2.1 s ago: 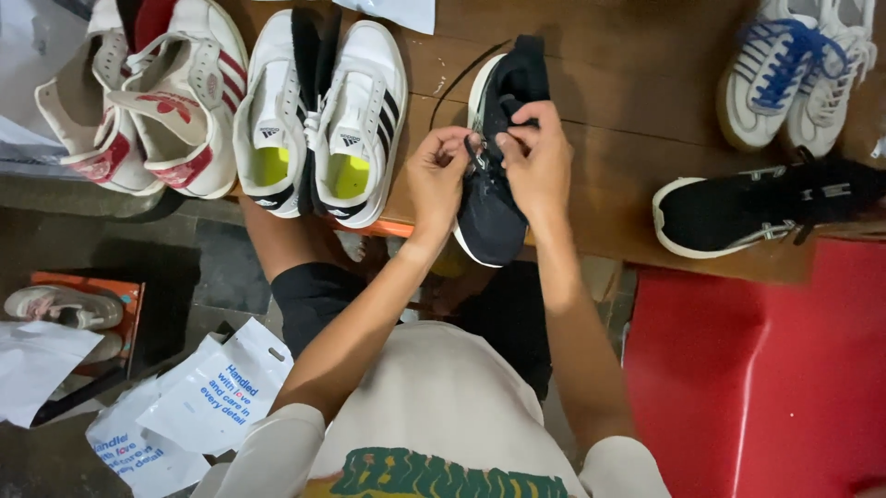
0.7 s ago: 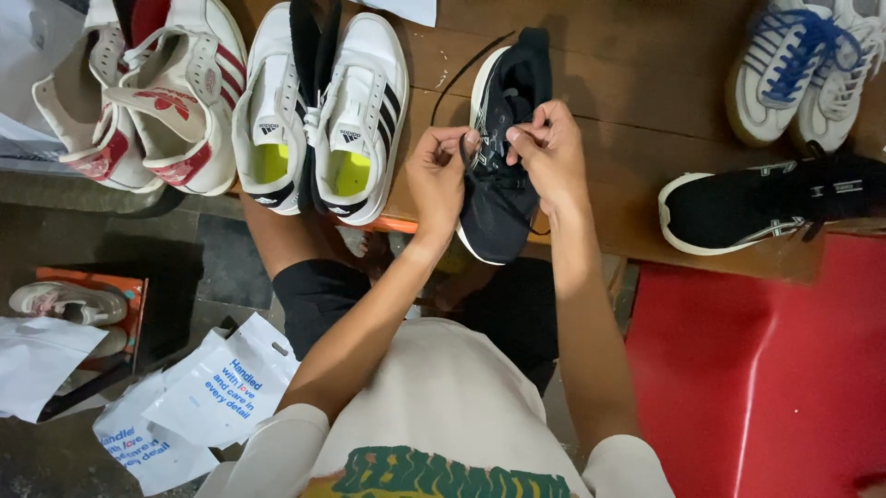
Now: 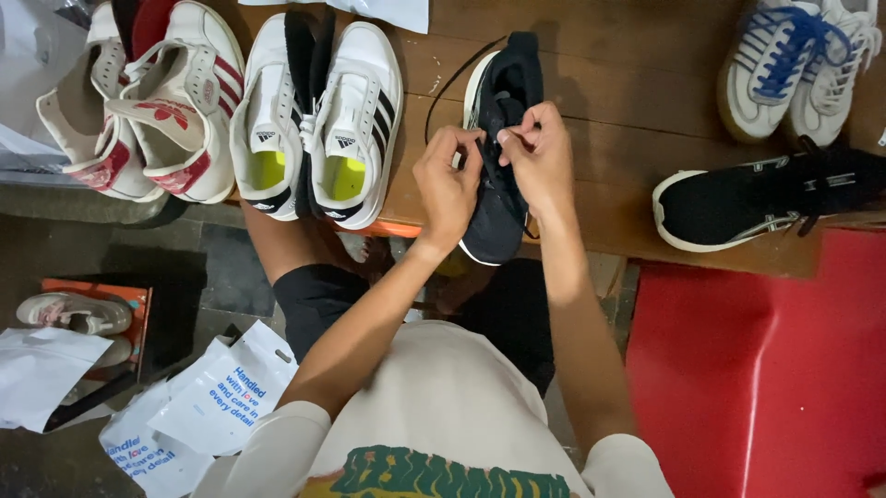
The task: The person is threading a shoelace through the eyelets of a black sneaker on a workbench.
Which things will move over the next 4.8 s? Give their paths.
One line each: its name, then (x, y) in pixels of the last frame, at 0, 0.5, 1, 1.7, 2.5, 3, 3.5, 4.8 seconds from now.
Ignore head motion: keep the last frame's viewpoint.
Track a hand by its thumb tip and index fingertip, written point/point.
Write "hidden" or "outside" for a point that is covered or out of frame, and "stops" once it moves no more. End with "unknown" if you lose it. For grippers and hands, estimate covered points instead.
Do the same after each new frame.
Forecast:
black shoelace: (489, 144) (491, 143) (485, 141) (482, 145) (496, 137) (536, 136) (559, 145) (550, 160)
left hand: (478, 136)/(481, 136) (476, 134)/(484, 136) (489, 135)/(480, 133) (486, 136)/(478, 123) (482, 137)/(497, 124) (494, 132)/(497, 128) (491, 136)/(496, 130) (524, 133)/(484, 105)
right hand: (506, 133)/(524, 129) (508, 136)/(509, 129) (501, 143)/(502, 121) (500, 142)/(500, 112) (512, 137)/(519, 129) (610, 139)/(654, 131) (757, 179)/(818, 172) (732, 161)/(744, 139)

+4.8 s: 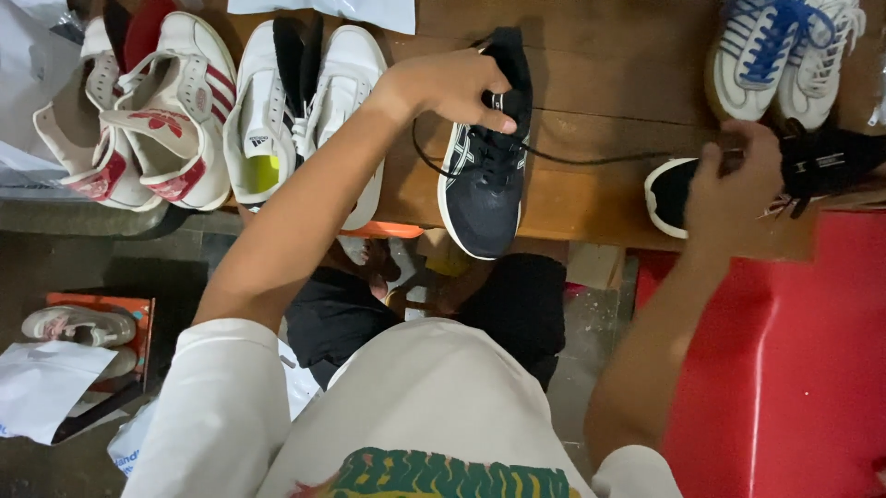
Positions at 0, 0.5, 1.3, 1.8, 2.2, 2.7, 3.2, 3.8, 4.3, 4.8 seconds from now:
black shoelace: (540, 155) (496, 150) (516, 142) (503, 153) (505, 150) (507, 149) (501, 150) (528, 141) (489, 142) (463, 154)
left hand: (512, 129)/(472, 104) (523, 117)/(484, 114) (524, 122)/(484, 104) (523, 115)/(495, 113) (526, 108)/(486, 102) (524, 108)/(484, 100) (526, 107)/(485, 105) (550, 90)/(543, 89) (512, 0)/(519, 41) unknown
right hand: (717, 147)/(728, 125) (514, 147)/(515, 140) (563, 145)/(551, 148) (535, 135)/(534, 148) (538, 132)/(533, 137) (489, 185)/(530, 131) (513, 145)/(530, 133) (650, 141)/(646, 128) (561, 127)/(559, 113) (477, 162)/(471, 157)

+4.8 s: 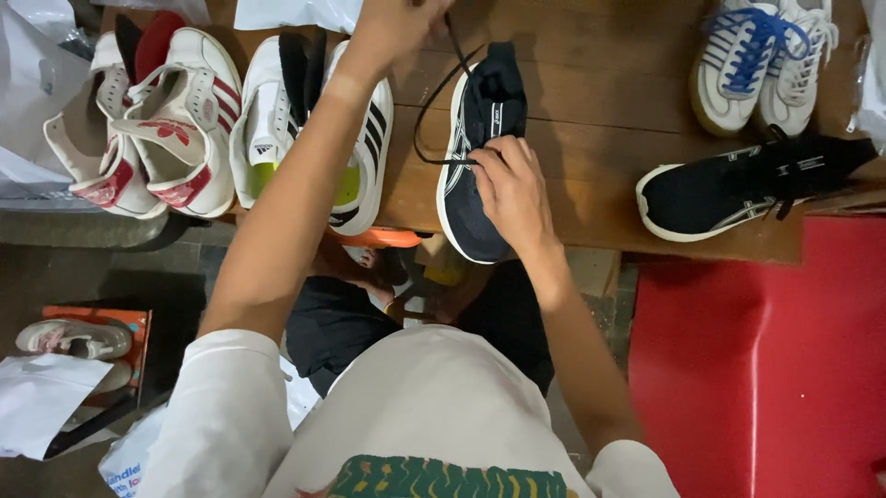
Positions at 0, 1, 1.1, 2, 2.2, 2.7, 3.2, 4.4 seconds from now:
black shoelace: (464, 155) (530, 161) (537, 162) (611, 179) (596, 162) (536, 121) (470, 143) (522, 166)
right hand: (477, 163)/(471, 158) (625, 169)/(628, 162) (665, 172)/(666, 164) (711, 153)/(703, 154) (707, 146)/(702, 150) (654, 127)/(640, 138) (554, 174)/(550, 176) (536, 150)/(542, 145)

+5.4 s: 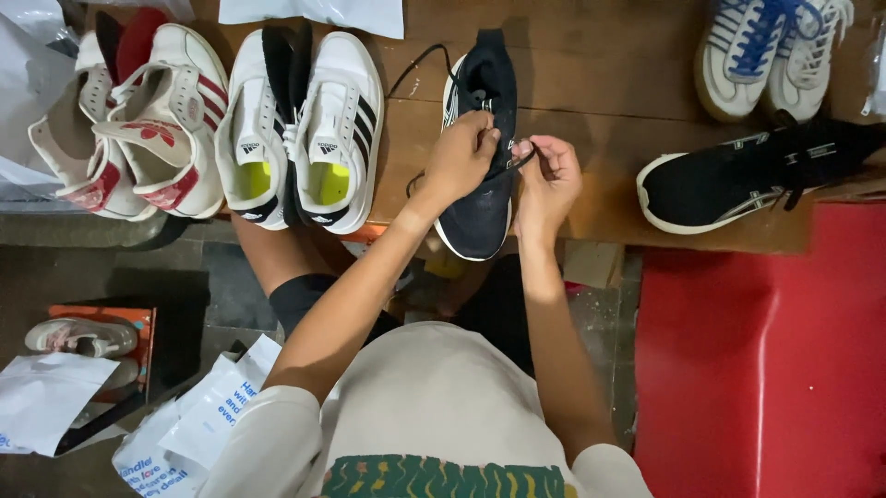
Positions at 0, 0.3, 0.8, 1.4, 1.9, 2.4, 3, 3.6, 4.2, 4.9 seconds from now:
black shoelace: (509, 162) (508, 150) (509, 145) (505, 144) (504, 138) (500, 153) (500, 153) (474, 148) (422, 128) (399, 134)
left hand: (493, 131)/(491, 143) (496, 132)/(495, 139) (501, 133)/(502, 139) (494, 134)/(496, 140) (497, 132)/(497, 139) (501, 135)/(493, 133) (495, 131)/(491, 135) (441, 114)/(445, 117) (243, 86)/(245, 94) (169, 115)/(169, 120)
right hand: (528, 141)/(536, 139) (522, 136)/(529, 132) (521, 146)/(518, 137) (519, 152)/(512, 143) (516, 148)/(511, 141) (512, 142)/(513, 137) (527, 144)/(520, 146) (536, 162)/(534, 160) (535, 157)/(533, 155) (508, 153)/(500, 132)

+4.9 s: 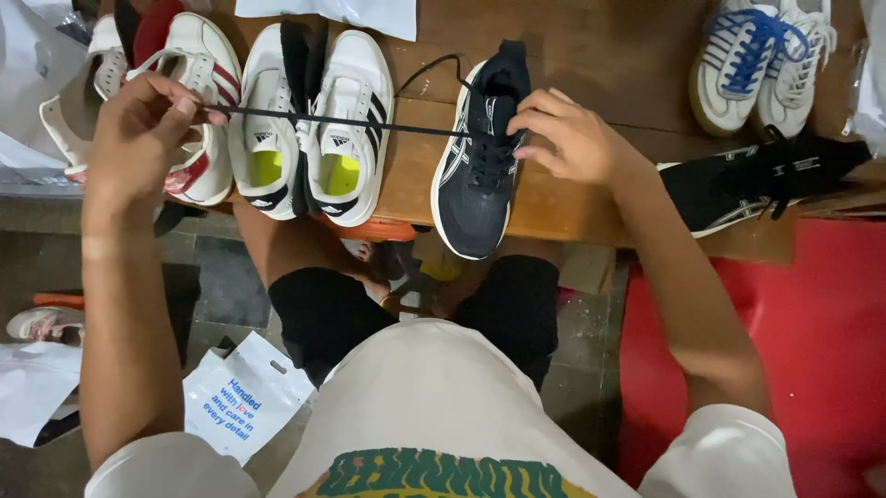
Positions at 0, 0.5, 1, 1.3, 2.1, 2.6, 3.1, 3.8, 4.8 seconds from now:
black shoelace: (415, 130) (411, 133) (411, 133) (411, 131) (422, 128) (452, 45) (566, 140) (550, 158) (505, 145)
left hand: (196, 98)/(196, 103) (202, 107)/(209, 115) (200, 108)/(206, 114) (211, 101)/(214, 105) (213, 100)/(218, 107) outside/(396, 25) (499, 110)/(524, 92) (511, 127)/(526, 109) (500, 131)/(497, 126)
right hand: (518, 154)/(512, 134) (515, 145)/(516, 140) (518, 151)/(516, 135) (486, 114)/(501, 112) (509, 103)/(506, 99) (462, 63)/(432, 42) (821, 76)/(811, 96) (681, 130)/(668, 135) (514, 129)/(506, 132)

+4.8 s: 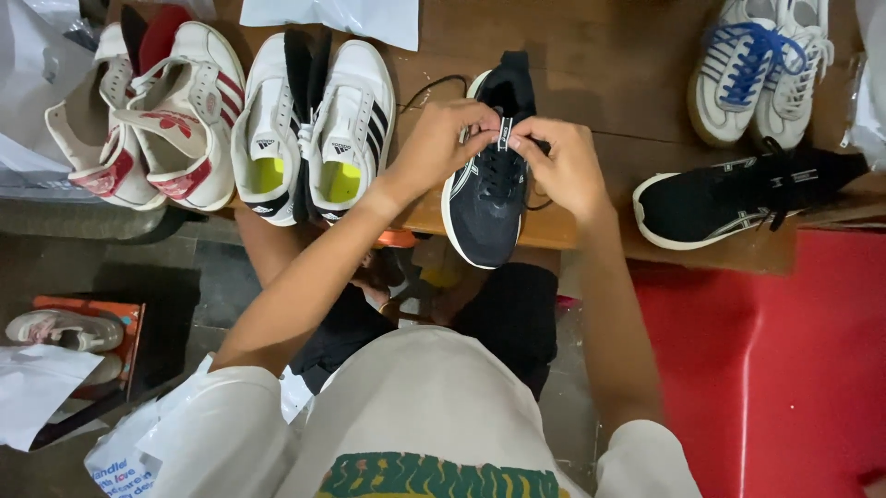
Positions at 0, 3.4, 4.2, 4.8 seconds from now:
black shoelace: (504, 152) (433, 88) (445, 117) (447, 156)
right hand: (513, 136)/(505, 139) (465, 105)/(461, 127) (488, 133)/(475, 137) (523, 180)/(506, 158)

